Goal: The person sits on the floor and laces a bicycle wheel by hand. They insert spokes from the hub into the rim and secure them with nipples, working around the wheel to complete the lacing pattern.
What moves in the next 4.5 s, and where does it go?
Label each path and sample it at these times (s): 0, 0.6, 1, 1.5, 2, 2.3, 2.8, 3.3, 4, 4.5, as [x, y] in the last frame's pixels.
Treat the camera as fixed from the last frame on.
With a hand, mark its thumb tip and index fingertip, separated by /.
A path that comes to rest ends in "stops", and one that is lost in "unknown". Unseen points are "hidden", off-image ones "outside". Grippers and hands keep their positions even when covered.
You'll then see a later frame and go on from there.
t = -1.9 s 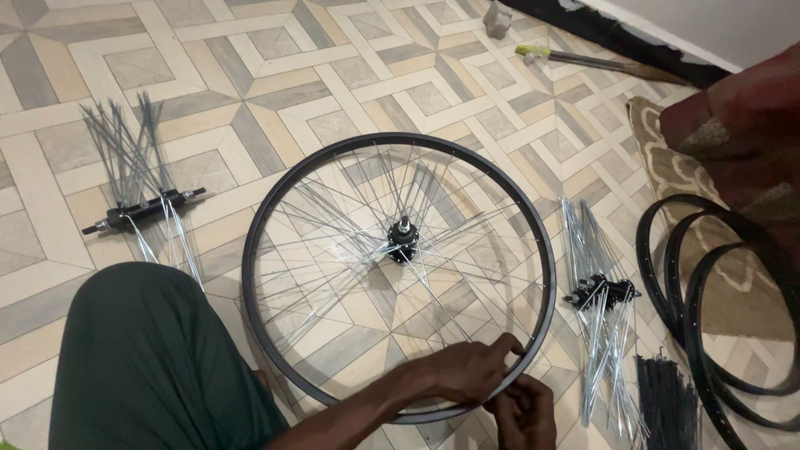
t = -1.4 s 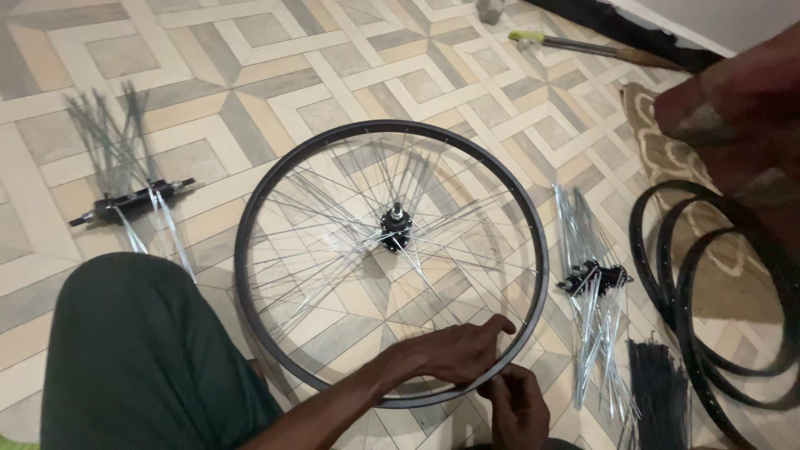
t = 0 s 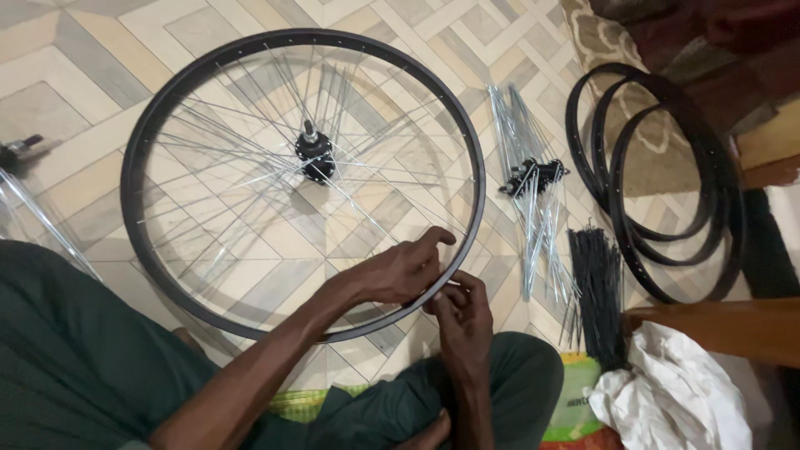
left hand: [436, 267]/[444, 242] [443, 274]/[452, 243] [399, 273]/[374, 254] [419, 262]/[411, 266] [423, 259]/[414, 268] [420, 254]/[415, 261] [421, 253]/[415, 262] [416, 252]/[411, 259] stops
right hand: [438, 295]/[445, 276] [446, 286]/[448, 274] [460, 276]/[463, 263] [578, 377]/[587, 372] [614, 344]/[634, 336] [553, 380]/[571, 361] [480, 319]/[482, 310] [455, 304]/[455, 294] [437, 297]/[446, 291] [438, 292]/[442, 286]

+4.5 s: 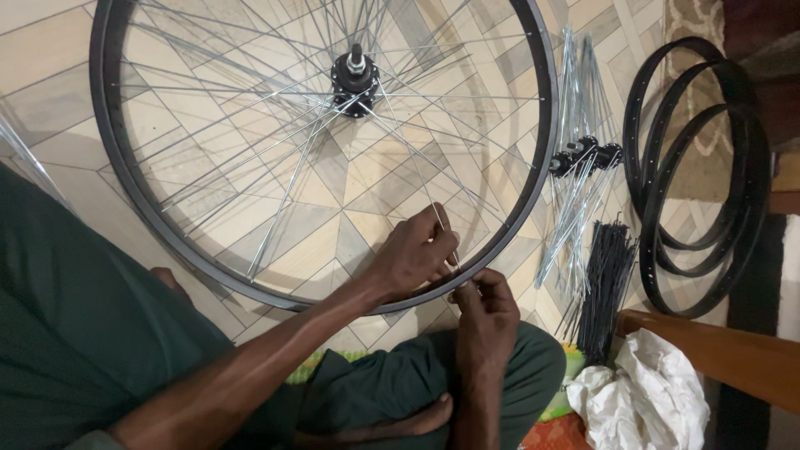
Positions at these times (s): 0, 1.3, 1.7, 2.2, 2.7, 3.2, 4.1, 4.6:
left hand: [455, 231]/[444, 240] [468, 269]/[490, 234] [463, 279]/[485, 239] [465, 276]/[489, 239] [467, 271]/[486, 241] [459, 266]/[485, 238] [420, 175]/[444, 151] [310, 108]/[322, 81]
right hand: [461, 280]/[467, 274] [458, 287]/[464, 280] [458, 286]/[462, 280] [447, 279]/[461, 272] [447, 276]/[454, 269] [449, 282]/[451, 275] [445, 287]/[445, 285] [400, 284]/[393, 300]

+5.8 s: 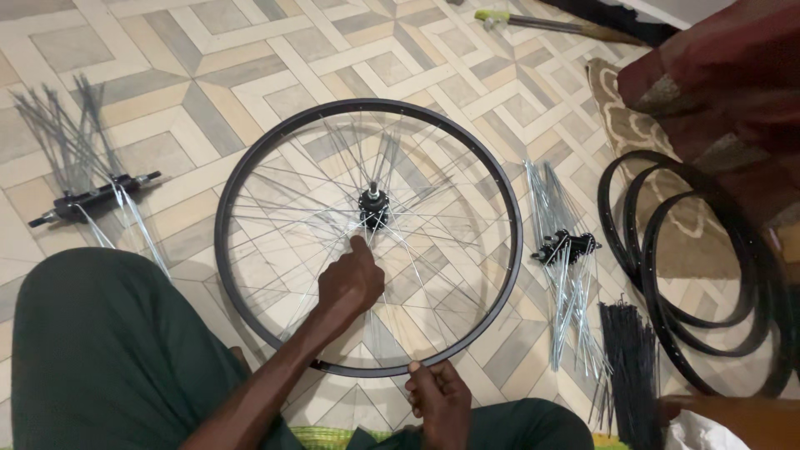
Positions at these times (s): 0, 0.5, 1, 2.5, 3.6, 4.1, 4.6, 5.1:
black bicycle wheel with hub and spokes: [372, 217] [368, 216] [372, 217] [369, 219] [397, 200] [398, 207] [386, 221] [397, 224]
left hand: [369, 270]/[355, 256] [385, 257]/[380, 254] [402, 270]/[380, 266] [412, 325]/[393, 258] [404, 296]/[397, 265] [435, 297]/[430, 281] [451, 321]/[441, 326] [409, 276]/[414, 276]
right hand: [416, 359]/[419, 375] [438, 351]/[439, 369] [457, 342]/[457, 359] [461, 346]/[462, 356] [459, 334]/[461, 350] [464, 337]/[466, 353] [486, 337]/[471, 347] [471, 331]/[487, 335]

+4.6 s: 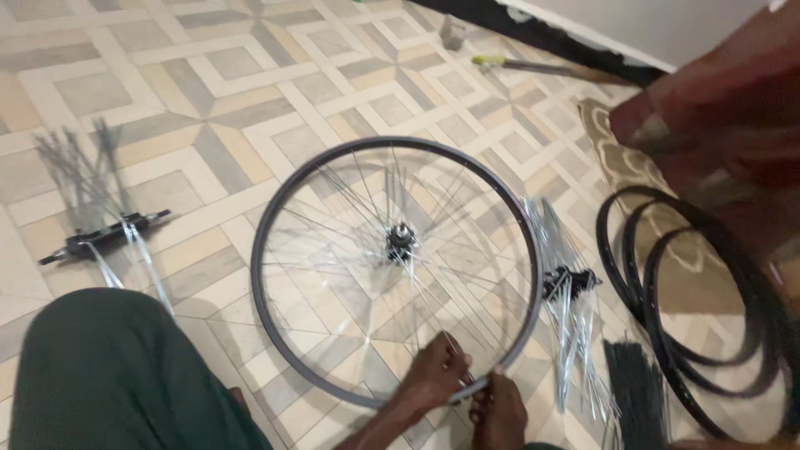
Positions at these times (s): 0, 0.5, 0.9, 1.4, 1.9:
black bicycle wheel with hub and spokes: [399, 252] [407, 253] [417, 265] stops
left hand: [466, 355]/[455, 360] [423, 309]/[428, 309] [308, 184]/[297, 165] [307, 188]/[310, 158] [282, 179]/[299, 188]
right hand: [501, 372]/[485, 382] [483, 364]/[499, 368] [485, 360]/[499, 368] [491, 363]/[502, 373] [494, 361]/[501, 374]

